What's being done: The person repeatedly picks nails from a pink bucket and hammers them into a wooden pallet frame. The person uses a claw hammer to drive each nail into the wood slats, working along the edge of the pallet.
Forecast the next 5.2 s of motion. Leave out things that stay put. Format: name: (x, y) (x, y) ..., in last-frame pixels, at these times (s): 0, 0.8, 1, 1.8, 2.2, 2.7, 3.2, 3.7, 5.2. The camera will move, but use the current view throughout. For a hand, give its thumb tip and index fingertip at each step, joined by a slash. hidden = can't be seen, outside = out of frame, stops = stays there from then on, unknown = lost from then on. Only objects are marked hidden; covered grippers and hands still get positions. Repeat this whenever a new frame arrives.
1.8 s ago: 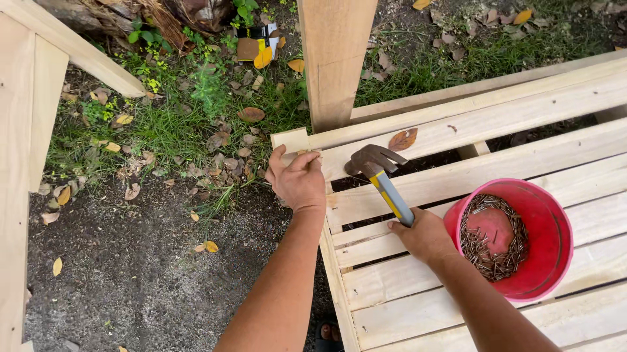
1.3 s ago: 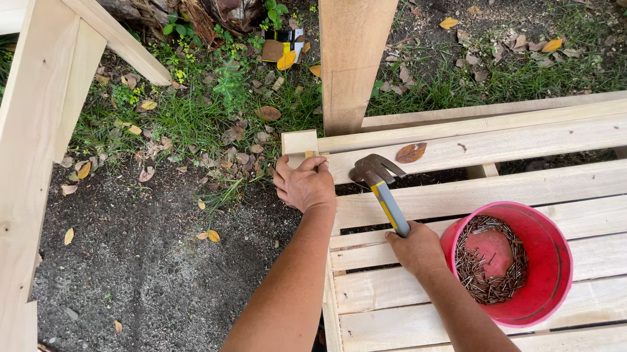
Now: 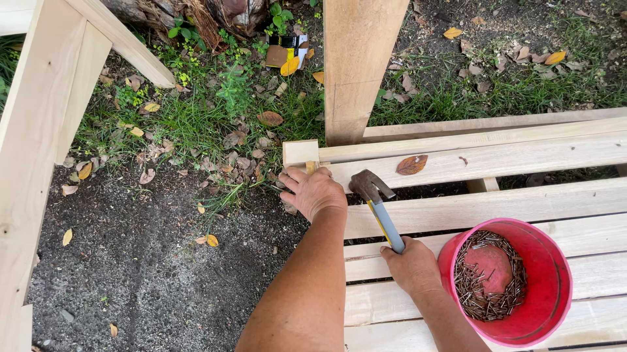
claw hammer with grey and yellow handle: (387, 227) (370, 216) (374, 215) (372, 210) (367, 214) (375, 224) (375, 230) (378, 245) (365, 239)
left hand: (327, 184)/(332, 182) (329, 180)/(330, 181) (329, 182)/(329, 181) (331, 197)/(311, 166) (331, 199)/(315, 168) (334, 198)/(317, 169) (332, 197)/(320, 164) (326, 170)/(345, 161) (344, 179)/(338, 170)
right hand: (383, 248)/(394, 250) (360, 235)/(374, 244) (363, 234)/(376, 241) (357, 229)/(370, 244) (355, 233)/(364, 240) (361, 239)/(370, 245) (364, 246)/(378, 254) (361, 258)/(381, 261) (356, 259)/(367, 261)

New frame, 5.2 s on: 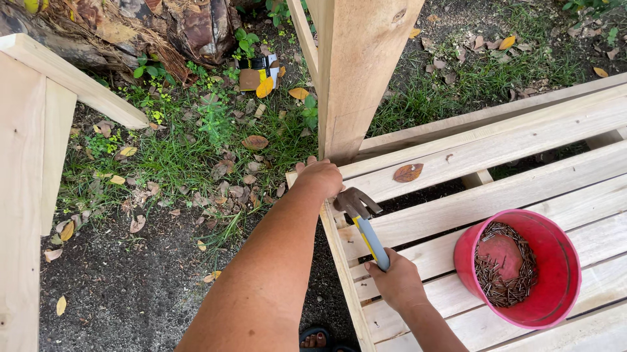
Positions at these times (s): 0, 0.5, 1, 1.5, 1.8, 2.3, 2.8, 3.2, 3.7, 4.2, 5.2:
claw hammer with grey and yellow handle: (373, 244) (379, 252) (382, 254) (380, 247) (397, 238) (375, 242) (412, 241) (427, 256) (435, 242) (479, 237) (518, 199)
left hand: (342, 190)/(333, 182) (342, 190)/(335, 181) (343, 186)/(334, 177) (336, 159)/(348, 163) (335, 158)/(343, 159) (334, 161)/(343, 160) (341, 170)/(344, 159) (496, 193)/(507, 191) (533, 268)/(529, 267) (591, 253)/(591, 253) (575, 212)/(603, 205)
right hand: (369, 266)/(379, 265) (371, 273)/(381, 268) (373, 274)/(383, 268) (372, 266)/(384, 261) (379, 253)/(387, 258) (371, 258)/(382, 251) (403, 255)/(415, 254) (421, 262)/(431, 260) (429, 276)/(431, 269) (477, 264)/(495, 250) (513, 244)/(511, 252)

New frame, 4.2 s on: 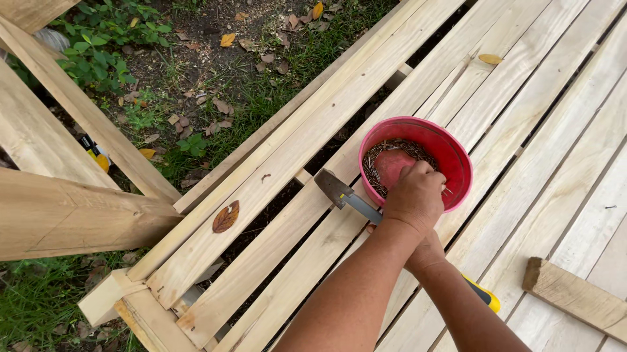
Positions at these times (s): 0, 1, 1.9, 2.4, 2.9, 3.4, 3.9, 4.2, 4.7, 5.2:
claw hammer with grey and yellow handle: (366, 210) (375, 161) (393, 187) (375, 202) (356, 204) (357, 205) (357, 205) (356, 208) (337, 203) (338, 201)
small metal nail: hidden hidden (271, 164) (285, 167) (293, 168) (293, 164) (295, 160) stops
left hand: (441, 187)/(443, 185) (417, 153)/(434, 136) (273, 166)/(273, 163) (285, 173)/(289, 169) (295, 170)/(294, 170) (293, 166)/(292, 166) (296, 163)/(295, 164) (299, 163)/(297, 164) (296, 166)/(294, 166) (293, 182)/(291, 185)
right hand: (375, 237)/(385, 214) (388, 207)/(393, 212) (392, 203)/(399, 208) (361, 219)/(372, 224) (348, 222)/(359, 225) (348, 222)/(360, 227) (347, 220)/(360, 227) (343, 223)/(358, 229) (324, 218)/(340, 230) (322, 220)/(336, 230)

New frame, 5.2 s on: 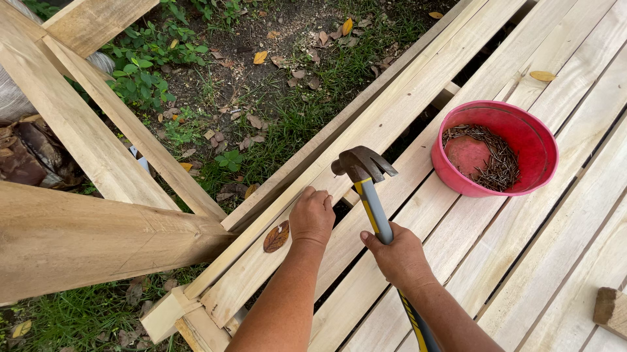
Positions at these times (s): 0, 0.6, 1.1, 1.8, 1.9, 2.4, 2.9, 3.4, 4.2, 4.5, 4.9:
claw hammer with grey and yellow handle: (378, 217) (369, 217) (374, 214) (372, 210) (380, 213) (430, 229) (449, 228) (448, 236) (444, 217) (440, 216) (436, 219)
pink bucket of nails: (494, 150) (494, 150) (494, 150) (494, 150) (494, 150) (494, 150) (494, 150) (490, 134) (337, 254) (331, 293) (331, 293)
left hand: (330, 197)/(327, 199) (331, 197)/(330, 198) (332, 197)/(330, 199) (330, 196)/(329, 197) (330, 194)/(328, 198) (335, 185)/(334, 184) (459, 175)/(453, 179) (477, 156)/(477, 165) (374, 269)/(348, 269) (360, 254)/(355, 224) (351, 262)/(349, 245)
right hand: (362, 236)/(375, 246) (357, 236)/(370, 244) (359, 233)/(372, 242) (358, 230)/(371, 238) (361, 227)/(373, 241) (420, 244)/(430, 251) (445, 244)/(452, 247) (444, 245)/(448, 249) (426, 226)/(439, 242) (422, 224)/(433, 239) (424, 228)/(434, 234)

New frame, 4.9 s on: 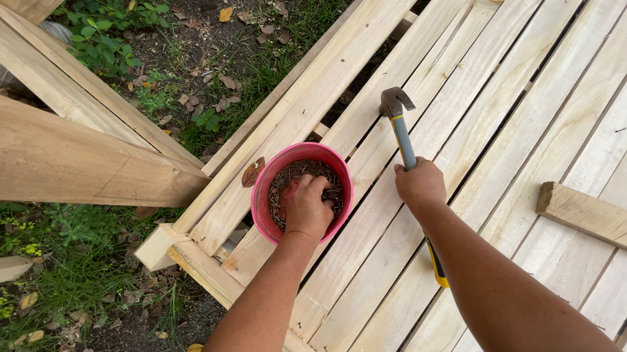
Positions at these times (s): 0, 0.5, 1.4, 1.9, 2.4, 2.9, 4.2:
claw hammer with grey and yellow handle: (408, 156) (404, 151) (407, 151) (407, 154) (393, 161) (395, 160) (454, 153)
pink bucket of nails: (302, 194) (302, 194) (302, 194) (302, 194) (302, 194) (302, 194) (390, 113)
small metal nail: hidden hidden hidden (350, 152) (333, 152) (321, 152) hidden
left hand: (331, 204)/(328, 188) (291, 170)/(288, 165) (295, 184)/(297, 172) (349, 158)/(348, 151) (317, 155)/(316, 155) (323, 149)/(321, 148) (421, 161)/(418, 163)
right hand: (396, 166)/(406, 172) (388, 158)/(398, 168) (390, 161)/(402, 169) (388, 163)/(401, 176) (385, 177)/(401, 181) (385, 181)/(403, 184) (428, 158)/(439, 171)

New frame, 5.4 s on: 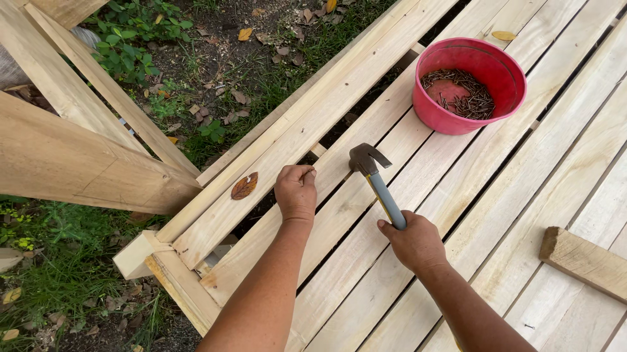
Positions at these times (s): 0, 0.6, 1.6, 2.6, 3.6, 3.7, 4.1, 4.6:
claw hammer with grey and yellow handle: (390, 207) (394, 209) (381, 214) (377, 196) (385, 208) (380, 209) (441, 187) (487, 193)
pink bucket of nails: (468, 86) (468, 86) (468, 86) (468, 86) (468, 86) (468, 86) (468, 86) (457, 94)
small metal nail: (312, 171) (343, 164) hidden hidden (344, 173) hidden hidden hidden
left hand: (313, 170)/(312, 170) (343, 165)/(343, 165) (344, 171)/(340, 171) (331, 172)/(333, 172) (328, 182)/(332, 181) (327, 181)/(332, 179) (354, 146)/(359, 128) (447, 142)/(437, 142)
right hand: (379, 223)/(393, 235) (381, 222)/(394, 235) (366, 225)/(379, 236) (368, 215)/(381, 227) (368, 221)/(379, 227) (367, 223)/(380, 233) (418, 195)/(425, 216) (463, 190)/(466, 210)

